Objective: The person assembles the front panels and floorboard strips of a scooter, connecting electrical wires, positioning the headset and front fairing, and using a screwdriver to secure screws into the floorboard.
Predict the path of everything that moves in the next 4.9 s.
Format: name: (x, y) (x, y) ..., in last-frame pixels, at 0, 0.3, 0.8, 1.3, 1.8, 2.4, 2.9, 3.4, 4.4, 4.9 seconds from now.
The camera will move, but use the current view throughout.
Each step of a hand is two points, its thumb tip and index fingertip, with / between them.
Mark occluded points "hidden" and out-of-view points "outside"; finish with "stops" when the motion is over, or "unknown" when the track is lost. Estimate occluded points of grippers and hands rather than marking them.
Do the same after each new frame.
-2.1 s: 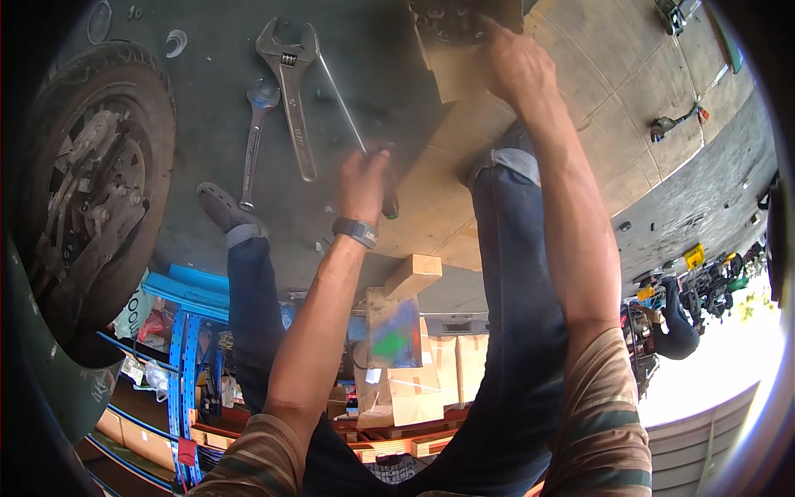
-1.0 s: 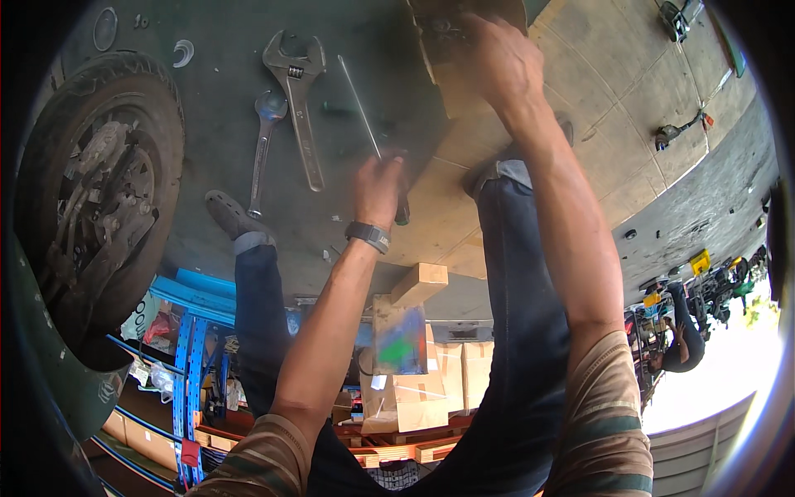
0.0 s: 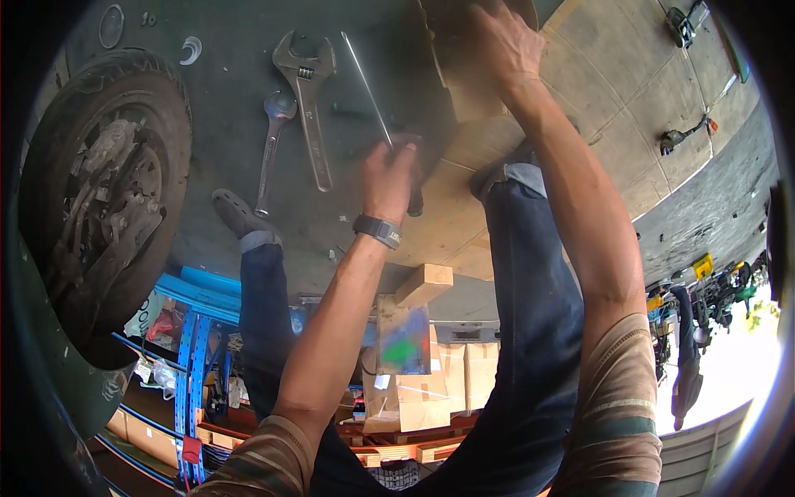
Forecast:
long screwdriver with green and black handle: (384, 127) (385, 107) (379, 123) (378, 128) (383, 129) (377, 132) (375, 134) (383, 129) (366, 136) (375, 129)
small cardboard box of screws: (475, 43) (476, 49) (476, 52) (475, 47) (479, 49) (475, 53) (481, 53) (485, 46) (488, 40) (488, 31)
left hand: (412, 147)/(415, 142) (426, 114)/(429, 115) (417, 124)/(416, 130) (417, 133)/(414, 138) (420, 133)/(416, 138) (415, 135)/(411, 139) (410, 137)/(406, 141) (418, 136)/(414, 140) (405, 140)/(400, 146) (416, 138)/(410, 141)
right hand: (470, 22)/(478, 10) (461, 86)/(466, 71) (493, 54)/(489, 43) (472, 41)/(482, 37) (465, 48)/(469, 26) (462, 46)/(456, 21) (507, 35)/(511, 16) (468, 39)/(474, 41) (466, 44)/(477, 45) (456, 41)/(474, 44)

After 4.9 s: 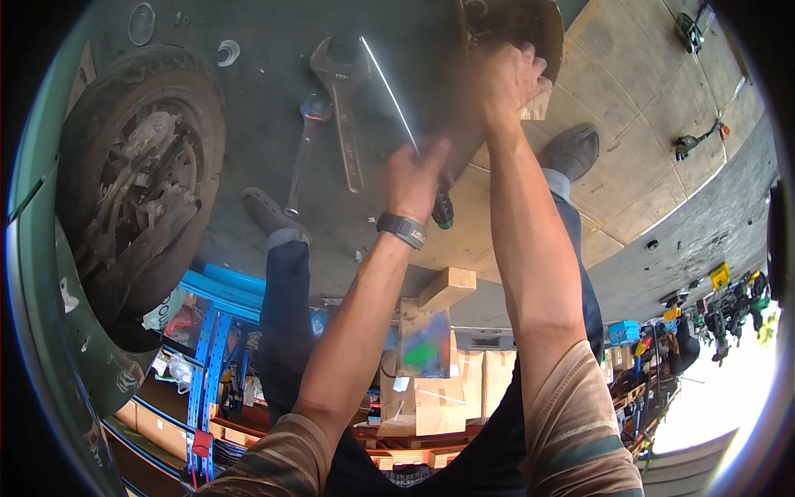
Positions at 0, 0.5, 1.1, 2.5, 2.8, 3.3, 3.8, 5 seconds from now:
long screwdriver with green and black handle: (409, 133) (395, 142) (393, 164) (256, 436) (224, 438) (110, 401) (59, 355) hidden
small metal screw: hidden hidden hidden (201, 484) (160, 454) (69, 368) (33, 318) hidden
left hand: (448, 142)/(441, 146) (434, 149)/(429, 151) (438, 168)/(437, 164) (194, 483)/(201, 483) (156, 454)/(160, 452) (67, 366)/(69, 365) (32, 319)/(34, 317) unknown
right hand: (482, 52)/(499, 55) (487, 58)/(498, 58) (450, 164)/(463, 153) (257, 452)/(268, 442) (229, 451)/(241, 446) (140, 414)/(139, 409) (86, 376)/(79, 367) unknown

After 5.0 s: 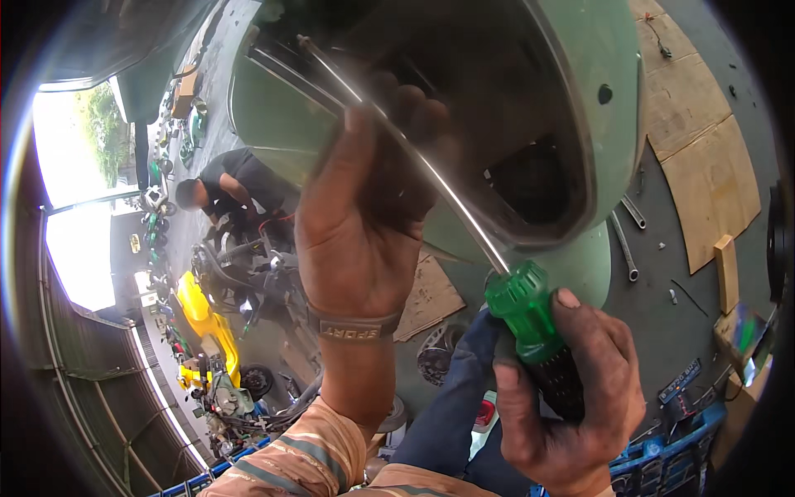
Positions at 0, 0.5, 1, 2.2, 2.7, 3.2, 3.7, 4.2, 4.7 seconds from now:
long screwdriver with green and black handle: (478, 232) (433, 200) (441, 205) (425, 191) (438, 190) (441, 184) (432, 190) (429, 182) (439, 182)
left hand: (328, 126)/(378, 79) (321, 107)/(373, 68) (336, 111)/(386, 85) (346, 99)/(379, 79) (351, 103)/(378, 80) (352, 95)/(377, 77) (348, 90)/(375, 77) (347, 94)/(381, 79) (363, 177)/(389, 165)
right hand: (499, 375)/(571, 298) (449, 342)/(520, 260) (524, 302)/(470, 289) (565, 319)/(476, 346) (552, 333)/(520, 307) (581, 277)/(477, 315) (477, 322)/(513, 296) (531, 302)/(477, 316) (489, 272)/(478, 292)

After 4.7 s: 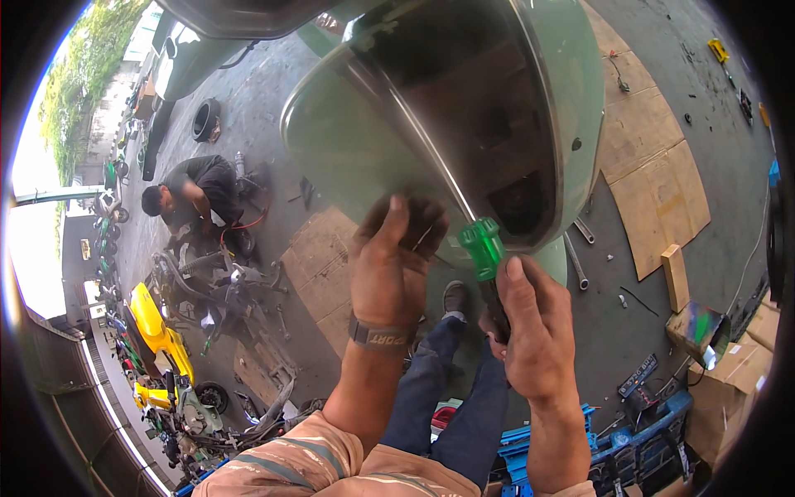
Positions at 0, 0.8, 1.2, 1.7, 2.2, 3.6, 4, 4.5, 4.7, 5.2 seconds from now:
long screwdriver with green and black handle: (462, 204) (542, 320) (546, 258) (566, 159) (567, 157) (553, 160) (569, 151) (569, 150) (565, 153) (573, 146)
small metal screw: (424, 235) (466, 198) hidden hidden hidden hidden hidden hidden hidden hidden
left hand: (393, 196)/(406, 188) (438, 171)/(461, 160) (456, 52)/(459, 50) (454, 15)/(456, 12) (529, 98)/(551, 107) (512, 83)/(518, 84) (532, 75)/(535, 78) (534, 68)/(539, 76) (532, 66)/(537, 74) (540, 64)/(545, 69)
right hand: (503, 261)/(484, 281) (554, 397)/(583, 359) (523, 359)/(577, 318) (579, 237)/(605, 219) (644, 216)/(587, 205) (610, 242)/(565, 257) (630, 233)/(582, 242) (631, 229)/(591, 238) (628, 226)/(580, 244) (620, 216)/(605, 225)

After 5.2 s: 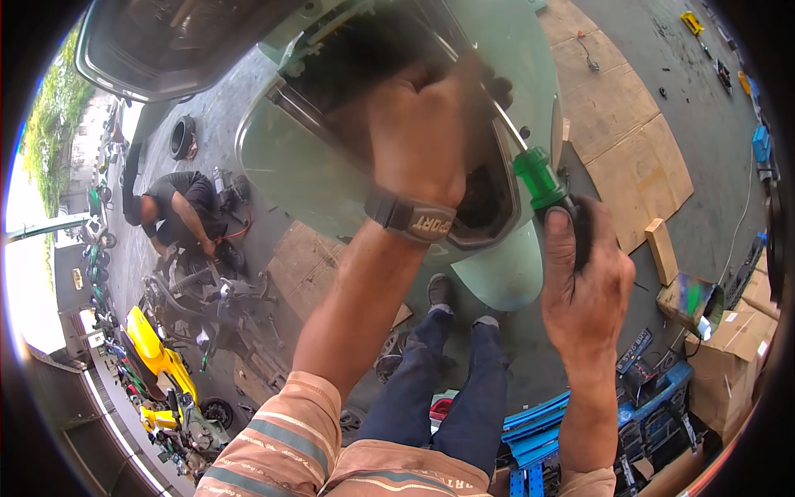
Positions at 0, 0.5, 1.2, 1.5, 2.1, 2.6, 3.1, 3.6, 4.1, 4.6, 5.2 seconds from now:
long screwdriver with green and black handle: (517, 137) (500, 136) (485, 185) (508, 340) (629, 320) (709, 243) (699, 213) (689, 186) (677, 163) (670, 183) (673, 209)
mint green front cover panel: hidden hidden (527, 8) (527, 8) (527, 8) (527, 8) (524, 2) outside (606, 0) (505, 205) (423, 154)
left hand: (476, 58)/(484, 62) (460, 80)/(467, 75) (428, 240)/(430, 200) (526, 326)/(528, 317) (615, 308)/(613, 308) (581, 92)/(561, 76) (526, 26)/(511, 2) (543, 1)/(544, 12) (637, 45)/(634, 43) (592, 246)/(496, 294) (489, 144)/(396, 190)
right hand: (572, 204)/(562, 213) (529, 184)/(541, 203) (512, 262)/(515, 247) (506, 387)/(520, 369) (643, 345)/(645, 330) (703, 251)/(705, 248) (693, 197)/(692, 201) (684, 181)/(682, 184) (678, 187)/(675, 187) (679, 213)/(679, 211) (680, 236)/(680, 234)

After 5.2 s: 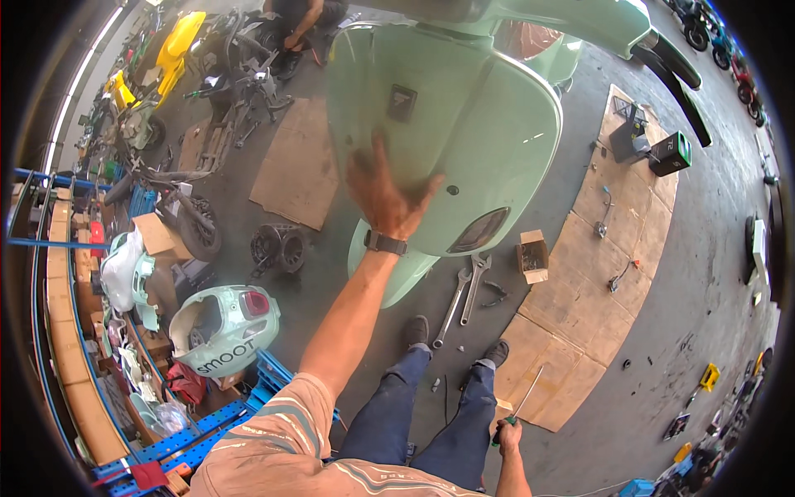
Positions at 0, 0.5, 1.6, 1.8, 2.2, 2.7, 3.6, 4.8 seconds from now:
long screwdriver with green and black handle: (520, 405) (505, 397) (511, 421) (510, 416) (483, 402) (446, 413) (374, 307) (296, 230)
mint green front cover panel: (397, 130) (403, 119) (409, 138) (404, 131) (401, 134) (401, 134) (401, 134) (393, 212)
left hand: (445, 180)/(372, 132) (446, 177)/(371, 131) (421, 159)/(352, 122) (393, 155)/(348, 120) (339, 190)/(291, 154) (334, 198)/(309, 174) (348, 275)/(374, 268) (309, 224)/(317, 223)
right hand: (500, 423)/(503, 422) (482, 417)/(482, 418) (494, 432)/(496, 431) (493, 430)/(494, 429) (462, 415)/(474, 413) (424, 420)/(431, 422) (372, 340)/(390, 322) (400, 285)/(412, 240)

